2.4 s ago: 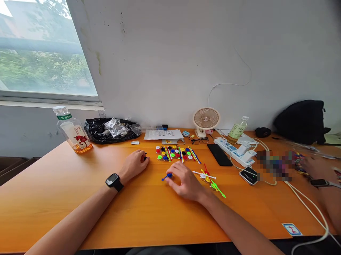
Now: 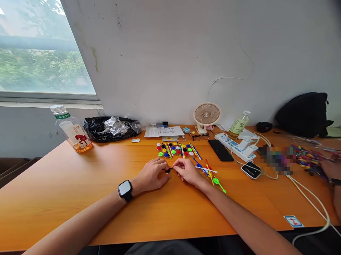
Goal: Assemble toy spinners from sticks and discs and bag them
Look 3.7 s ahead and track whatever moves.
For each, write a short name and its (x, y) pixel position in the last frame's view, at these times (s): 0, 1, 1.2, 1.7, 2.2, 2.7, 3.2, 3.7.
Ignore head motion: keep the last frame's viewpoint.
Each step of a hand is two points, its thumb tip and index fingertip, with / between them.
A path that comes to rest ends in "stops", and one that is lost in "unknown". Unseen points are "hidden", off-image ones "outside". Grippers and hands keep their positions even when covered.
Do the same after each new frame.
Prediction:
blue toy spinner: (199, 166) (199, 166) (199, 166) (199, 166) (199, 166) (199, 166) (199, 166) (194, 186)
black arrow stick: (171, 169) (165, 172) stops
white toy spinner: (206, 171) (206, 171) (206, 171) (206, 171) (206, 171) (206, 171) (206, 171) (190, 189)
left hand: (169, 176)/(168, 173) (154, 154)/(153, 157) (154, 157)/(150, 162) (154, 152)/(154, 161) (154, 152)/(154, 162) (156, 154)/(147, 164) (158, 156)/(149, 166) (158, 157)/(152, 167)
right hand: (172, 167)/(173, 168) (180, 155)/(183, 164) (180, 157)/(183, 166) (196, 185)/(195, 171) (209, 188)/(210, 171) (209, 186)/(209, 169) (204, 179)/(203, 163) (197, 194)/(187, 184)

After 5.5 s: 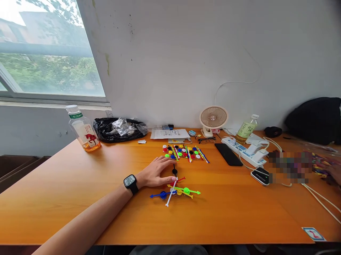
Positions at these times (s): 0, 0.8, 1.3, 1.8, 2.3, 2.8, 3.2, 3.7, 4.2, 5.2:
blue toy spinner: (163, 195) (163, 195) (163, 195) (163, 190) (165, 176) stops
red toy spinner: (174, 183) (174, 183) (177, 175) (179, 168) (177, 172) stops
white toy spinner: (173, 191) (173, 191) (167, 188) (174, 178) stops
yellow toy spinner: (180, 192) (180, 192) (180, 186) (181, 179) (183, 177) stops
green toy spinner: (186, 191) (186, 191) (185, 185) (184, 180) (187, 178) (192, 181) stops
clear plastic bag: (121, 127) (121, 127) (121, 127) (121, 127) (121, 127) (121, 127) (124, 125) (124, 125) (163, 128) (174, 144)
left hand: (176, 180)/(179, 165) (176, 183)/(182, 168) (172, 170)/(175, 172) (173, 197)/(180, 172) (176, 183)/(179, 172) (172, 168)/(173, 161) (130, 131)/(121, 127) (118, 124)/(117, 124) (153, 119)/(153, 117) (174, 129)/(170, 135)

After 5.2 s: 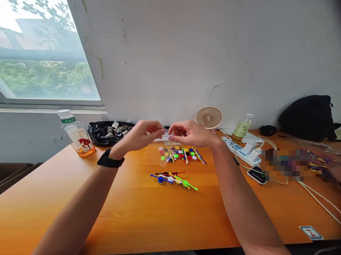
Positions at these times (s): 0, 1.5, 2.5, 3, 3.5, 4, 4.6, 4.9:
black spinner disc: (166, 174) (166, 174) (176, 125) (175, 120) (167, 128) (169, 131) (168, 140) (163, 146)
black arrow stick: (163, 174) (163, 174) (178, 123) (175, 120) (169, 126) (171, 129) (169, 139) (161, 148)
clear plastic bag: (165, 145) (158, 141) (159, 143) (159, 142) (162, 141) (163, 143) (163, 145) (157, 149)
left hand: (166, 131)/(163, 136) (159, 132)/(161, 127) (164, 136)/(158, 138) (164, 135)/(158, 138) (166, 135)/(163, 136) (170, 136)/(170, 137) (169, 136)/(170, 139) (168, 134)/(167, 137)
right hand: (170, 139)/(173, 140) (178, 176)/(178, 172) (181, 118)/(183, 120) (180, 113)/(183, 116) (172, 121)/(174, 122) (173, 122)/(174, 123) (174, 135)/(174, 137) (170, 141)/(169, 142)

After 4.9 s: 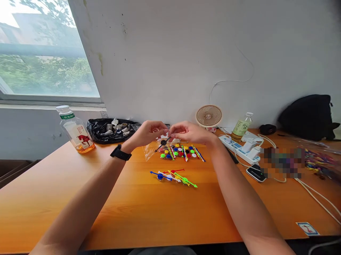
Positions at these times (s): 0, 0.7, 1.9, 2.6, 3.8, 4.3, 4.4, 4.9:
black spinner disc: (163, 142) (174, 119) (170, 128) (159, 130) (151, 133) (145, 132) (144, 131) hidden
black arrow stick: (161, 145) (171, 119) (168, 129) (161, 129) (153, 133) (149, 132) (149, 131) hidden
clear plastic bag: (158, 145) (169, 116) (169, 122) (167, 124) (162, 130) (157, 128) (156, 128) (154, 136)
left hand: (168, 131)/(167, 134) (158, 124)/(154, 113) (163, 122)/(168, 124) (163, 125)/(165, 123) (159, 121)/(156, 129) (152, 119)/(150, 126) (153, 119)/(150, 126) (150, 128)/(146, 135)
right hand: (170, 138)/(169, 139) (181, 117)/(179, 117) (178, 126)/(173, 126) (177, 128)/(178, 132) (175, 128)/(174, 126) (169, 139)/(165, 128) (170, 140)/(165, 130) (181, 177)/(180, 169)

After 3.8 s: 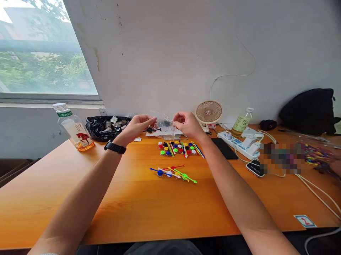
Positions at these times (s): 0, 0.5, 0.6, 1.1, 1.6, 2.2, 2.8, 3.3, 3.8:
black spinner disc: (150, 130) (144, 129) (143, 128) hidden hidden hidden (142, 126) (151, 131) (151, 127)
red toy spinner: (173, 168) (173, 168) (173, 168) (173, 168) (174, 146) (167, 125) (163, 121) (159, 126) (158, 126)
clear plastic bag: (161, 127) (156, 125) (155, 125) (153, 133) (152, 129) (154, 123) (153, 119) (160, 123) (163, 117)
left hand: (158, 118)/(155, 126) (151, 115)/(149, 123) (151, 115)/(149, 123) (149, 125)/(145, 132) (145, 122)/(143, 128) (147, 115)/(146, 121) (147, 112)/(147, 118) (156, 116)/(155, 123) (151, 109)/(156, 112)
right hand: (174, 124)/(173, 123) (168, 136)/(164, 125) (169, 137)/(164, 127) (181, 173)/(180, 166) (180, 152)/(181, 150) (172, 125)/(173, 129) (170, 120)/(170, 124) (165, 125)/(164, 126) (170, 123)/(169, 120)

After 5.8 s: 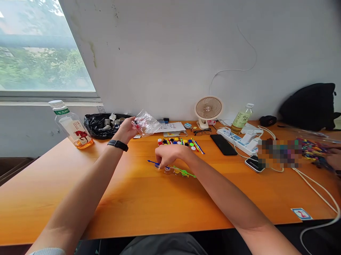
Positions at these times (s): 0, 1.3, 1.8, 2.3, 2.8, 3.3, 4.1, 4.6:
blue toy spinner: (157, 165) (157, 130) (160, 121) (164, 118) (165, 134) (165, 155) (153, 152) (156, 153)
black spinner disc: hidden hidden hidden (155, 131) (166, 154) (171, 159) (159, 154) (163, 153)
black arrow stick: hidden hidden hidden (153, 132) (165, 156) (171, 161) (160, 157) (165, 155)
red toy spinner: (140, 127) hidden (150, 128) (160, 131) (167, 148) (172, 154) (159, 152) (164, 150)
white toy spinner: (167, 168) (169, 132) (172, 129) (176, 126) (182, 131) (178, 131) (170, 121) (161, 124)
clear plastic bag: (146, 123) hidden (156, 123) (161, 124) (163, 143) (167, 149) (155, 146) (158, 145)
right hand: (162, 169)/(166, 167) (161, 126)/(164, 133) (165, 118)/(163, 126) (169, 113)/(167, 122) (169, 126)/(171, 134) (175, 126)/(175, 134) (169, 111)/(171, 115) (161, 118)/(164, 119)

